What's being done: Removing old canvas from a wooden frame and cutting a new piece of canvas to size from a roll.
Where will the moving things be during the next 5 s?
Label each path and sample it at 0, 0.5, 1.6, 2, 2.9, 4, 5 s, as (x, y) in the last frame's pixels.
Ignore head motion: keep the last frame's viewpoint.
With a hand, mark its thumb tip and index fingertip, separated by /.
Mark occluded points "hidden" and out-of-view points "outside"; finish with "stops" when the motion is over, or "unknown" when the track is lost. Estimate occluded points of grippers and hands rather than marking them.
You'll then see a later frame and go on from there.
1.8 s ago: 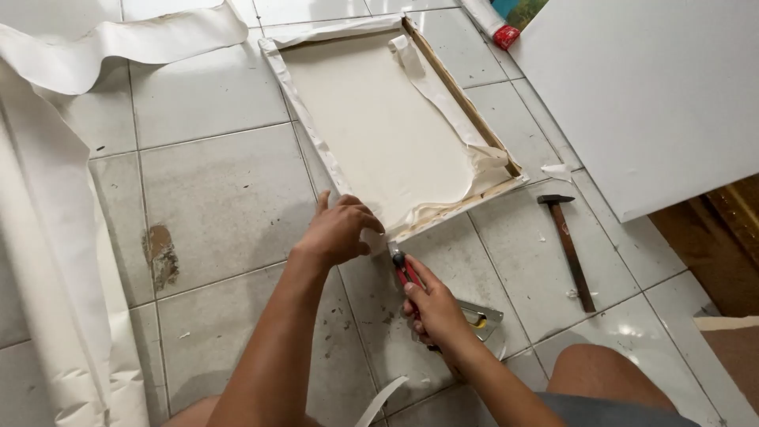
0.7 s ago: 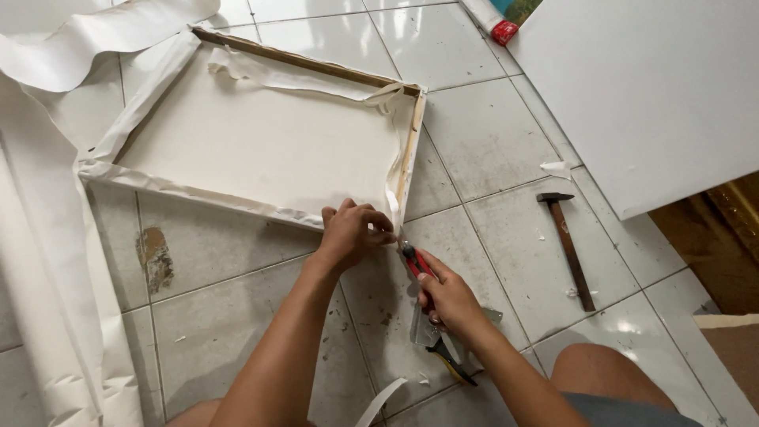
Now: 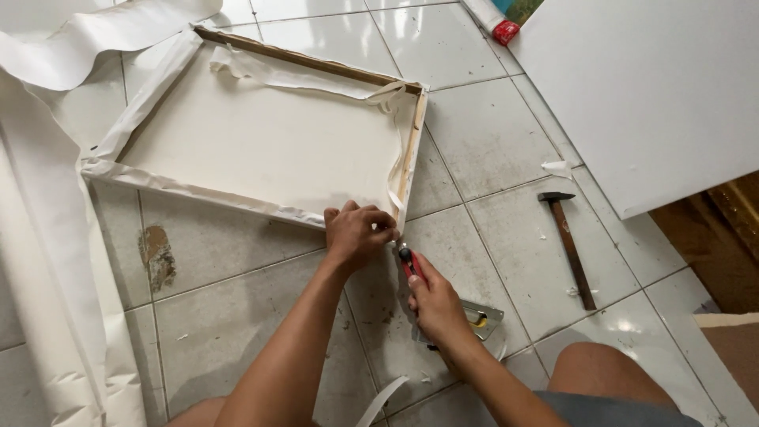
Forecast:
wooden frame with white canvas: (266, 132) (267, 131) (269, 173) (270, 169) (270, 170) (276, 169) (287, 178)
red utility knife: (412, 272) (407, 268) (439, 270) (441, 277) (433, 289) (421, 289) (412, 293)
left hand: (396, 231)/(395, 232) (395, 232)/(395, 232) (405, 230)/(412, 224) (421, 226)/(415, 232) (422, 229)/(422, 230) (381, 241)/(377, 229) (416, 232)/(413, 229)
right hand: (413, 280)/(410, 258) (406, 276)/(405, 254) (441, 274)/(444, 248) (440, 283)/(442, 253) (430, 269)/(422, 288) (421, 275)/(411, 283) (412, 275)/(410, 270)

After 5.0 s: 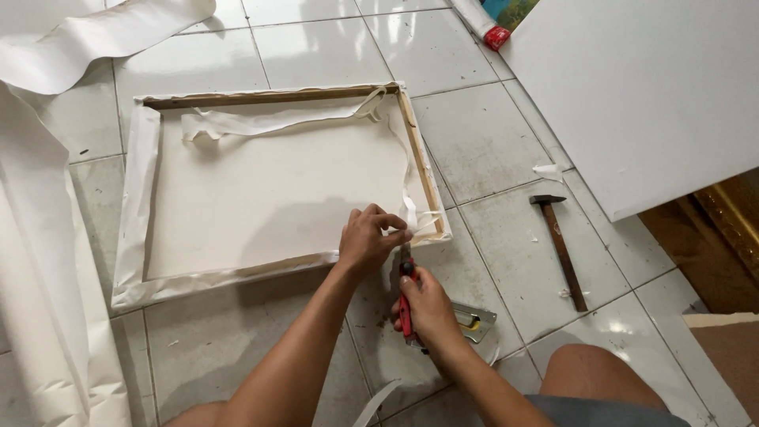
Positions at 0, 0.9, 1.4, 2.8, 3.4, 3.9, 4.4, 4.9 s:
wooden frame with white canvas: (279, 185) (284, 183) (290, 186) (303, 184) (309, 182) (320, 182) stops
red utility knife: (406, 297) (413, 291) (401, 285) (393, 298) (411, 284) (413, 278) (410, 281) (395, 290)
left hand: (408, 235)/(405, 232) (388, 238)/(389, 237) (398, 233)/(398, 230) (401, 222)/(401, 219) (377, 240)/(378, 237) (397, 232)/(399, 230) (398, 231)/(400, 229) (398, 214)/(396, 215)
right hand: (405, 279)/(403, 273) (410, 276)/(409, 272) (401, 267)/(397, 265) (390, 277)/(386, 275) (407, 269)/(404, 268) (410, 263)/(405, 260) (407, 266)/(402, 265) (391, 272)/(387, 272)

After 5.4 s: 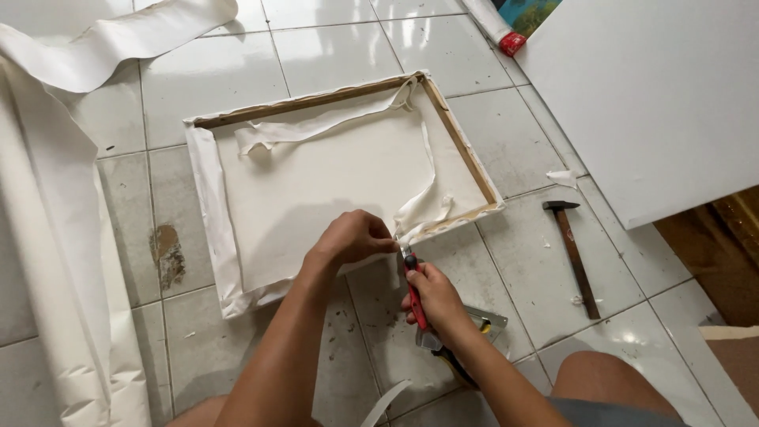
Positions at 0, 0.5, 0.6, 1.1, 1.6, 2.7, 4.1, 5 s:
wooden frame with white canvas: (337, 181) (336, 178) (337, 178) (339, 176) (339, 176) (352, 163) (363, 145) (361, 145)
red utility knife: (414, 289) (414, 286) (415, 283) (408, 279) (388, 301) (396, 291) (417, 270) (407, 276)
left hand: (392, 246)/(387, 245) (393, 240)/(393, 238) (399, 234)/(400, 233) (403, 233)/(400, 233) (401, 219)/(395, 221) (394, 222)/(392, 221) (392, 223)/(384, 216) (395, 221)/(395, 224)
right hand: (411, 273)/(406, 274) (411, 272)/(406, 271) (411, 268)/(407, 267) (407, 263)/(401, 263) (383, 286)/(380, 283) (393, 276)/(389, 278) (411, 251)/(404, 274) (403, 256)/(397, 278)

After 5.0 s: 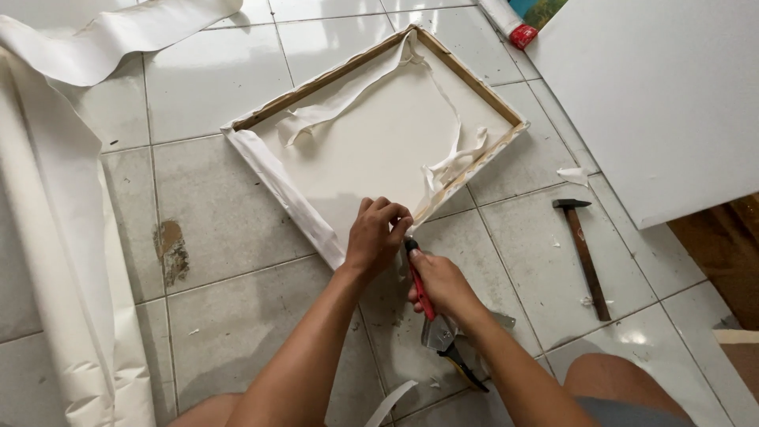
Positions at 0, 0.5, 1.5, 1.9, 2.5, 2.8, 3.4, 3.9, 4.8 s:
wooden frame with white canvas: (376, 142) (380, 143) (382, 128) (379, 129) (383, 129) (383, 128) (382, 124) (383, 124) (362, 127)
red utility knife: (419, 276) (408, 294) (402, 293) (411, 288) (416, 284) (416, 282) (412, 277) (406, 294) (424, 292)
left hand: (409, 220)/(408, 224) (375, 237)/(373, 237) (395, 224)/(394, 224) (396, 222)/(394, 223) (388, 241)/(385, 240) (390, 238)/(390, 241) (389, 235)/(388, 237) (391, 230)/(390, 233) (384, 260)/(371, 237)
right hand: (415, 256)/(408, 278) (405, 276)/(397, 288) (400, 273)/(395, 290) (408, 273)/(404, 292) (413, 270)/(409, 290) (413, 267)/(409, 288) (409, 263)/(406, 285) (401, 278)/(398, 300) (419, 277)/(416, 299)

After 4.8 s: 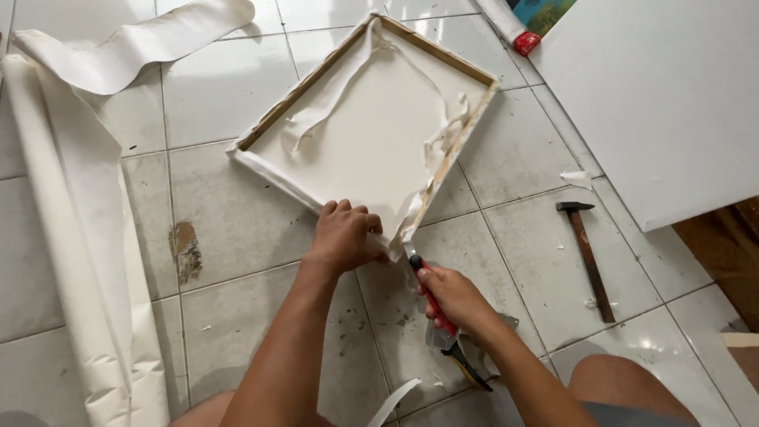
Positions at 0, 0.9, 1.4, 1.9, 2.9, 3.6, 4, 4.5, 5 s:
wooden frame with white canvas: (368, 128) (350, 125) (346, 125) (348, 123) (316, 145) stops
red utility knife: (428, 289) (436, 264) (435, 279) (425, 278) (449, 293) (443, 290) (437, 288) (429, 290) (450, 284)
left hand: (389, 259)/(377, 236) (405, 239)/(404, 237) (405, 242)/(401, 240) (405, 239)/(402, 234) (421, 245)/(417, 245) (425, 243)/(417, 248) (425, 242)/(415, 246) (417, 229)/(410, 235) (415, 242)/(406, 248)
right hand: (423, 274)/(420, 296) (428, 257)/(431, 279) (430, 272)/(435, 296) (419, 266)/(418, 290) (446, 279)/(443, 301) (437, 273)/(434, 295) (433, 268)/(426, 291) (425, 267)/(419, 288) (447, 268)/(442, 290)

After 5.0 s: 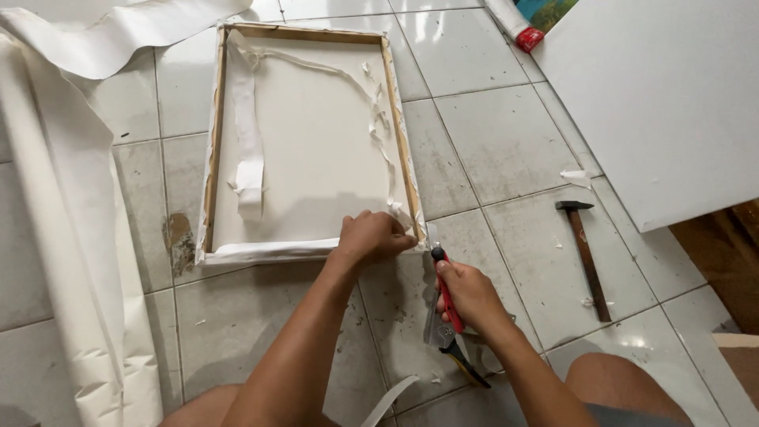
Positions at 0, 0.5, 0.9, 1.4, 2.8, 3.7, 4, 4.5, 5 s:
wooden frame with white canvas: (308, 139) (309, 139) (308, 140) (309, 141) (308, 140) (327, 149) (331, 149) (336, 147) (343, 143)
red utility knife: (445, 283) (445, 282) (443, 284) (441, 284) (419, 287) (434, 288) (409, 300) (422, 293) (416, 292)
left hand: (410, 241)/(401, 247) (414, 243)/(415, 239) (414, 243)/(417, 237) (415, 240)/(414, 238) (419, 237)/(415, 235) (430, 240)/(427, 234) (432, 222)/(426, 221) (401, 240)/(400, 235) (413, 224)/(414, 223)
right hand: (442, 268)/(437, 289) (442, 274)/(443, 299) (440, 274)/(441, 300) (437, 269)/(436, 291) (417, 269)/(411, 288) (432, 271)/(424, 284) (406, 279)/(397, 294) (419, 275)/(412, 280) (412, 272)/(406, 274)

